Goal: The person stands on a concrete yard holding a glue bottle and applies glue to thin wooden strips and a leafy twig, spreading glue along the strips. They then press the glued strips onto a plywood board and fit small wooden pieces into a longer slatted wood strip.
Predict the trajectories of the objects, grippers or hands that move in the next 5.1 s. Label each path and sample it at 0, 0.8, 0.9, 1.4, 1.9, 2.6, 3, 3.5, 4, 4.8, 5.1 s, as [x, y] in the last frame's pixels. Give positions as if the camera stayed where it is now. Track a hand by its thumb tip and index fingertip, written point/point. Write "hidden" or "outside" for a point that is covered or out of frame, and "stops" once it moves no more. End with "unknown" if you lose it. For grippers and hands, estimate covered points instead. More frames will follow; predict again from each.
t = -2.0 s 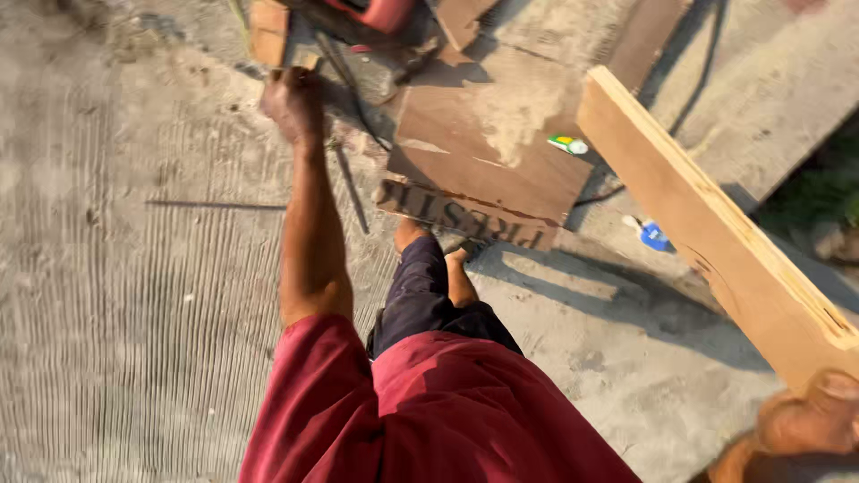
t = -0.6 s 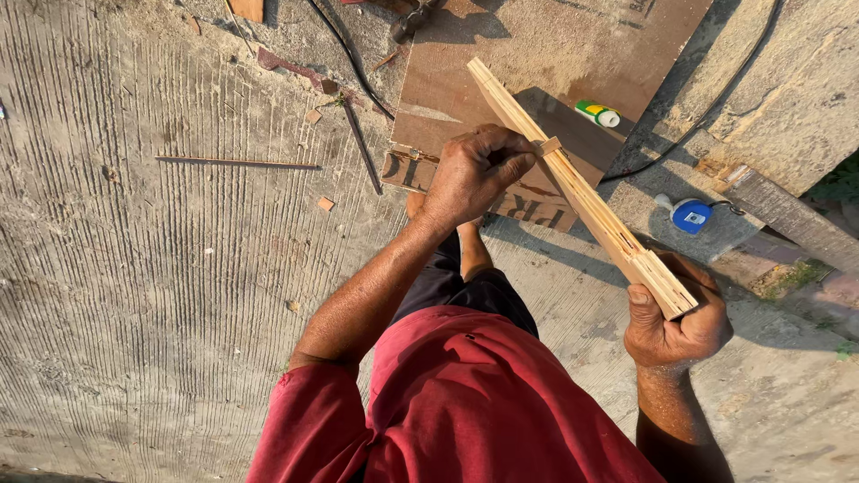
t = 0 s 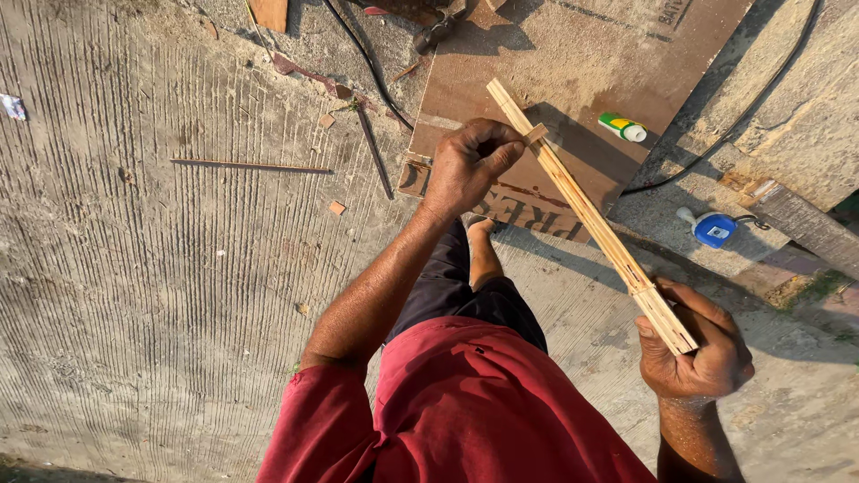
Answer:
long notched plywood plank: [589, 217] [556, 240] [556, 242] [566, 244] [593, 232] [596, 228] [610, 238] [599, 244] [612, 251] [606, 241] [605, 240]
small thin wooden spreader strip: [533, 136] [523, 214] [510, 197] [467, 131] [484, 108] [507, 128] [490, 109] [660, 325] [565, 194] [657, 322] [648, 318]
left hand: [519, 156]/[515, 149] [503, 215]/[507, 206] [492, 202]/[494, 193] [455, 139]/[456, 143] [473, 115]/[473, 121] [486, 128]/[484, 134] [479, 120]/[476, 119] [629, 323]/[627, 317] [539, 193]/[533, 189] [633, 332]/[634, 323] [623, 330]/[628, 322]
right hand: [636, 310]/[661, 291] [593, 331]/[594, 330] [592, 335]/[593, 334] [633, 344]/[639, 332] [655, 329]/[685, 327] [657, 319]/[680, 303] [665, 333]/[687, 319] [649, 345]/[672, 341] [663, 340]/[678, 332] [648, 338]/[676, 331] [638, 333]/[668, 329]

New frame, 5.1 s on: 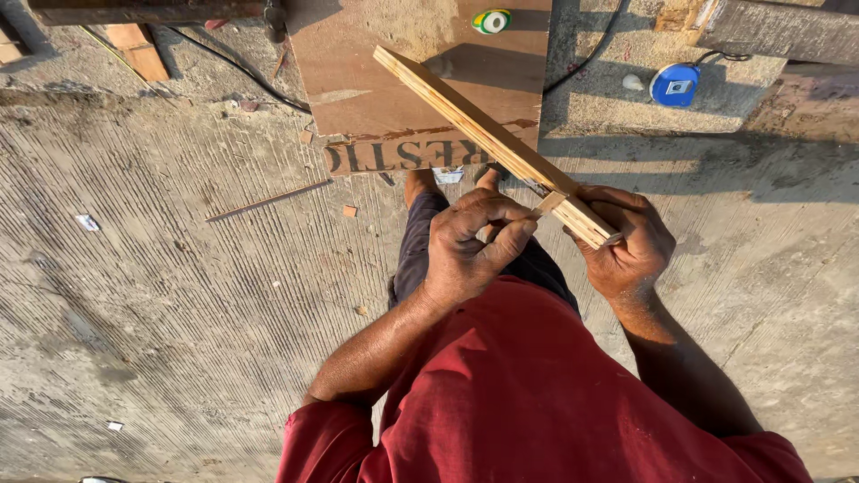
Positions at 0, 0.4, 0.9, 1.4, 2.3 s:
long notched plywood plank: [494, 141] [482, 159] [475, 166] [471, 169] [623, 200]
small thin wooden spreader strip: [548, 204] [505, 216] [503, 255] [506, 297] [484, 66]
left hand: [529, 226]/[526, 216] [493, 236]/[489, 225] [472, 275]/[491, 259] [467, 298]/[479, 281] [465, 73]/[467, 65]
right hand: [564, 223]/[593, 209] [544, 237]/[563, 228] [534, 245]/[536, 234] [532, 249]/[532, 241] [669, 274]/[700, 270]

